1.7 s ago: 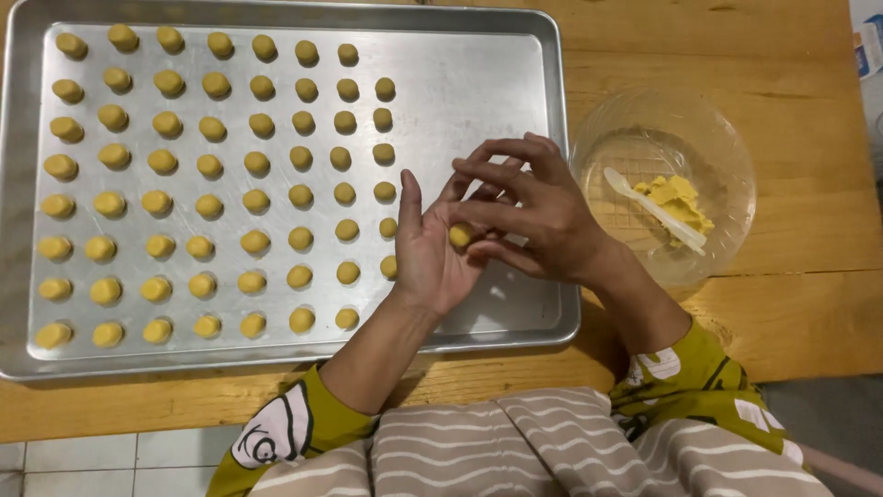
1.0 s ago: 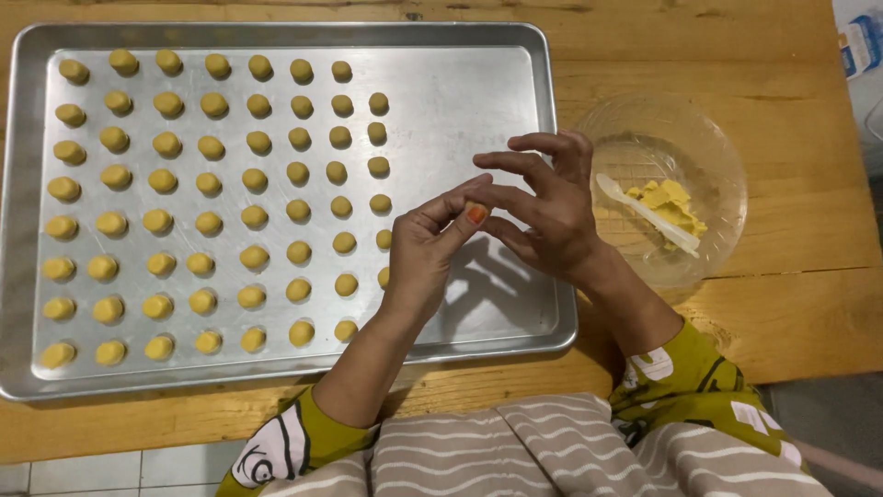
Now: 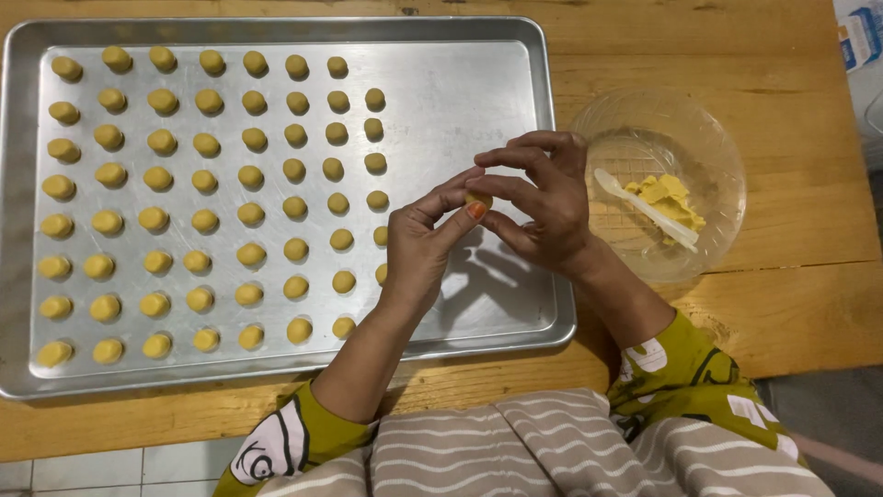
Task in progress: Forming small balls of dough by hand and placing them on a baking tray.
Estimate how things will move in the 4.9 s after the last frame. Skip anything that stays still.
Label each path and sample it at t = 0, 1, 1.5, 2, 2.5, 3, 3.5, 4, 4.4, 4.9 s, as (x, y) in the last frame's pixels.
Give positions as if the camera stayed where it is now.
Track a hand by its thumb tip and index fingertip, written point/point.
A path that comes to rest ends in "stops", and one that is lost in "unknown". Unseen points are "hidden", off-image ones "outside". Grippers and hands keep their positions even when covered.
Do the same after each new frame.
small yellow dough ball: (477, 199) (477, 195) (472, 197) (453, 131) (371, 63) stops
white plastic spoon: (644, 208) (644, 208) (644, 208) (644, 208) (644, 208) (644, 204) (643, 200) (714, 212) (694, 208) (692, 215)
left hand: (490, 206)/(490, 196) (483, 202)/(485, 191) (483, 202)/(480, 186) (439, 213)/(436, 190) (404, 203)/(398, 186) (429, 212)/(424, 192) (491, 241)/(490, 203) (522, 254)/(520, 225) stops
right hand: (463, 210)/(468, 185) (465, 205)/(473, 178) (466, 202)/(471, 178) (444, 144)/(450, 122) (372, 62)/(364, 45) (537, 99)/(519, 110) (651, 218)/(668, 215) (740, 229)/(726, 216) (709, 227)/(705, 219) (707, 238)/(704, 218)

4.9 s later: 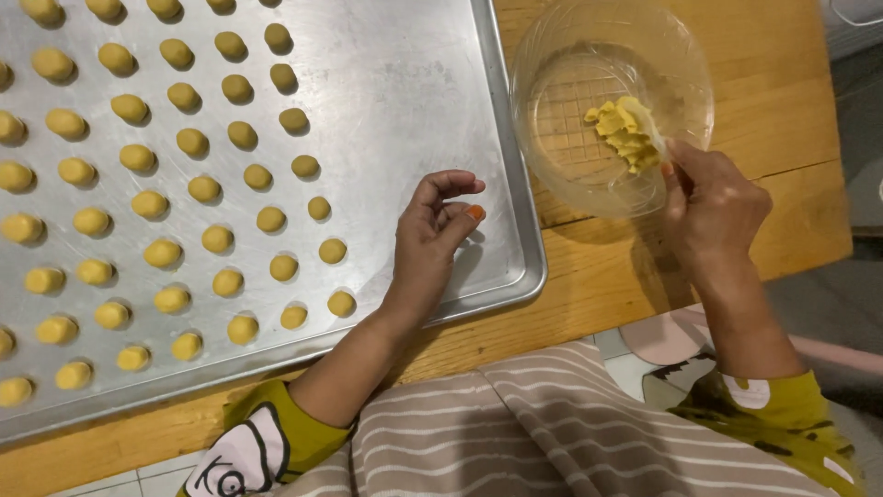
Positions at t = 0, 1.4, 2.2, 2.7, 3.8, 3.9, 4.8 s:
white plastic spoon: (660, 144) (517, 227) (611, 143) stops
small yellow dough ball: hidden (470, 211) (431, 182) (421, 190) (443, 191) (441, 193) (437, 186)
left hand: (477, 212)/(472, 183) (493, 217)/(487, 191) (402, 183)/(425, 151) (416, 181)/(426, 157) (435, 180)/(452, 174) (435, 179)/(450, 176) (417, 178)/(429, 148)
right hand: (674, 166)/(671, 143) (545, 242)/(530, 221) (422, 206)/(425, 145) (418, 202)/(419, 182) (435, 207)/(433, 166) (431, 212)/(429, 163) (433, 196)/(421, 168)

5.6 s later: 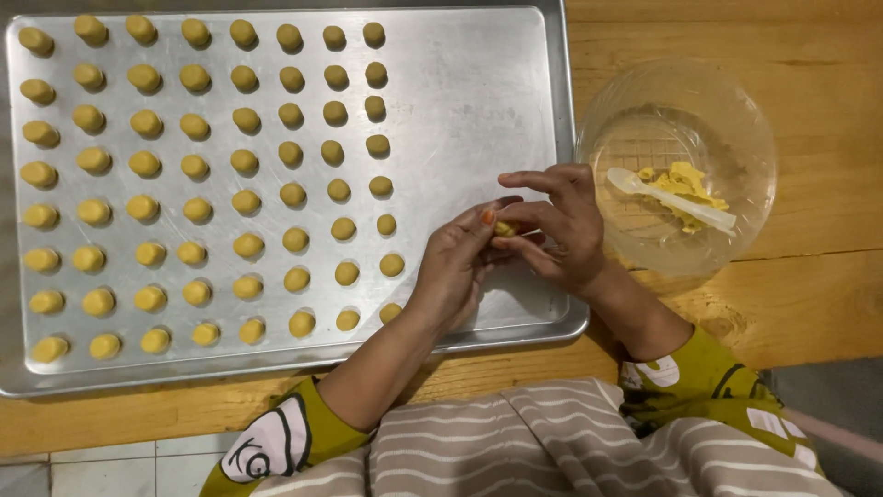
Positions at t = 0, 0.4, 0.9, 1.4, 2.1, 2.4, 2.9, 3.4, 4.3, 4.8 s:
left hand: (496, 208)/(515, 194) (494, 211)/(515, 188) (441, 200)/(528, 189) (419, 193)/(504, 160) (457, 218)/(501, 189) (429, 193)/(510, 171) (419, 201)/(487, 169) (484, 233)/(515, 195) (406, 191)/(485, 160) (422, 199)/(492, 186)
right hand: (494, 237)/(496, 209) (493, 250)/(499, 192) (441, 349)/(403, 234) (430, 330)/(400, 254) (445, 378)/(388, 277) (440, 274)/(414, 222) (433, 372)/(387, 264) (451, 296)/(415, 199) (447, 286)/(418, 199) (432, 336)/(392, 226)

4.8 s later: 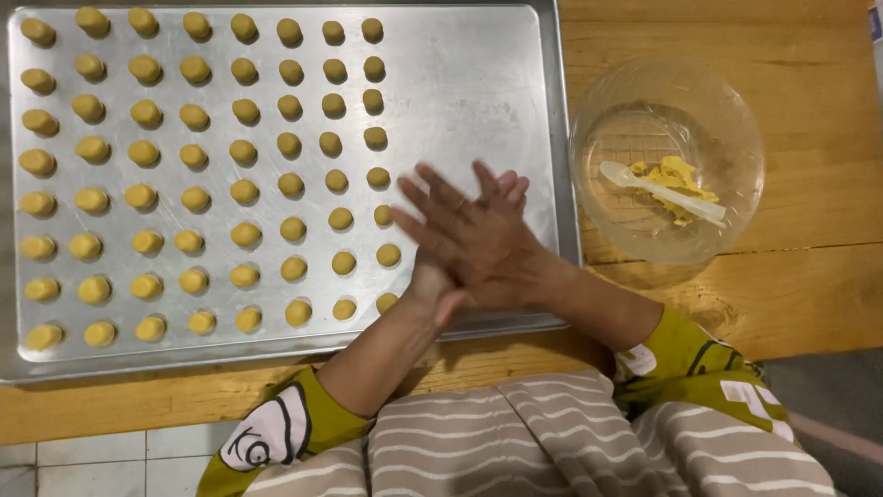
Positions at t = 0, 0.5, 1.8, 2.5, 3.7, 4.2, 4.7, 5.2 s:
small yellow dough ball: hidden (476, 219) hidden (496, 226) (514, 222) (507, 219) (447, 287) (430, 301)
left hand: (419, 189)/(488, 178) (415, 178)/(460, 224) (392, 176)/(488, 164) (445, 185)/(503, 161) (522, 228)/(520, 209) (518, 226)/(513, 212) (380, 159)/(379, 139) (377, 157)/(377, 148)
right hand: (429, 322)/(390, 212) (449, 253)/(426, 150) (444, 279)/(419, 190) (487, 241)/(485, 207) (497, 226)/(504, 201) (493, 230)/(504, 199) (444, 294)/(442, 273) (449, 286)/(435, 277)

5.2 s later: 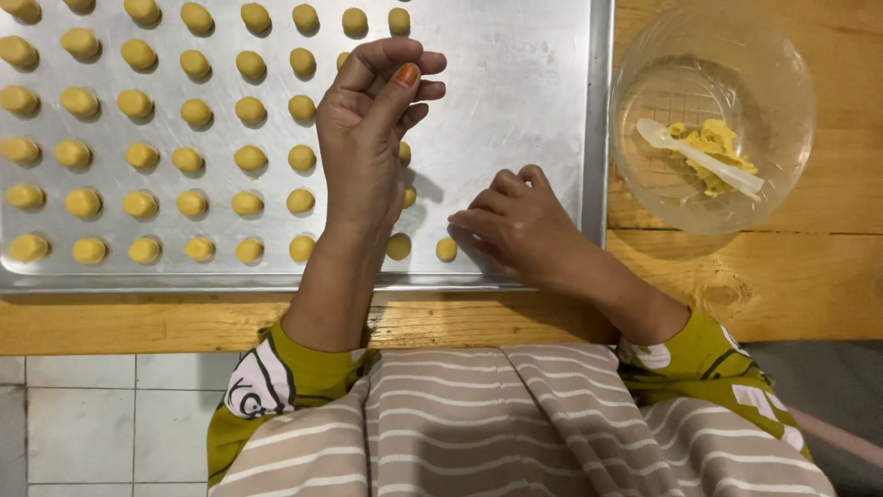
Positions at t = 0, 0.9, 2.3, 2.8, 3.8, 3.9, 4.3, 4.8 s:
white plastic spoon: (700, 156) (700, 156) (750, 167) (723, 175) (683, 202) (684, 212) (729, 181) (721, 158)
left hand: (413, 68)/(414, 58) (456, 90)/(460, 83) (549, 175)/(558, 165) stops
right hand: (466, 234)/(453, 222) (474, 219)/(480, 200) (754, 185)/(759, 177) (728, 191)/(735, 186) (697, 215)/(692, 191) (702, 229)/(696, 200) (730, 190)/(733, 177) (725, 183)/(728, 166)

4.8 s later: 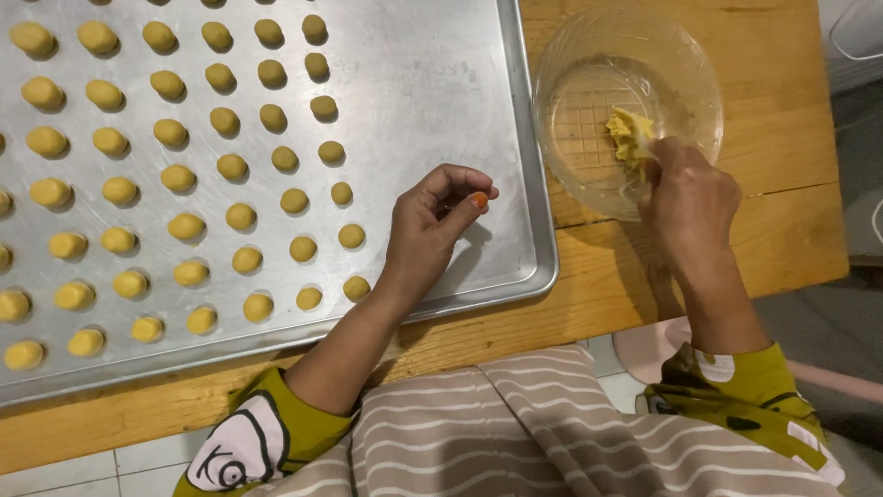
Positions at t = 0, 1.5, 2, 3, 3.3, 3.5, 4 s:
white plastic spoon: (647, 146) (525, 223) (610, 163) (614, 151) stops
small yellow dough piece: hidden (462, 217) (447, 179) (446, 166) (451, 173) (451, 175) (462, 181)
left hand: (482, 197)/(489, 188) (484, 199)/(494, 187) (456, 182)/(468, 164) (438, 163)/(454, 141) (445, 174)/(433, 123) (448, 176)/(438, 126) (449, 175)/(430, 115)
right hand: (655, 168)/(655, 153) (541, 236)/(544, 228) (609, 169)/(615, 157) (447, 176)/(450, 164) (445, 184)/(440, 146) (448, 195)/(440, 148) (461, 192)/(452, 156)

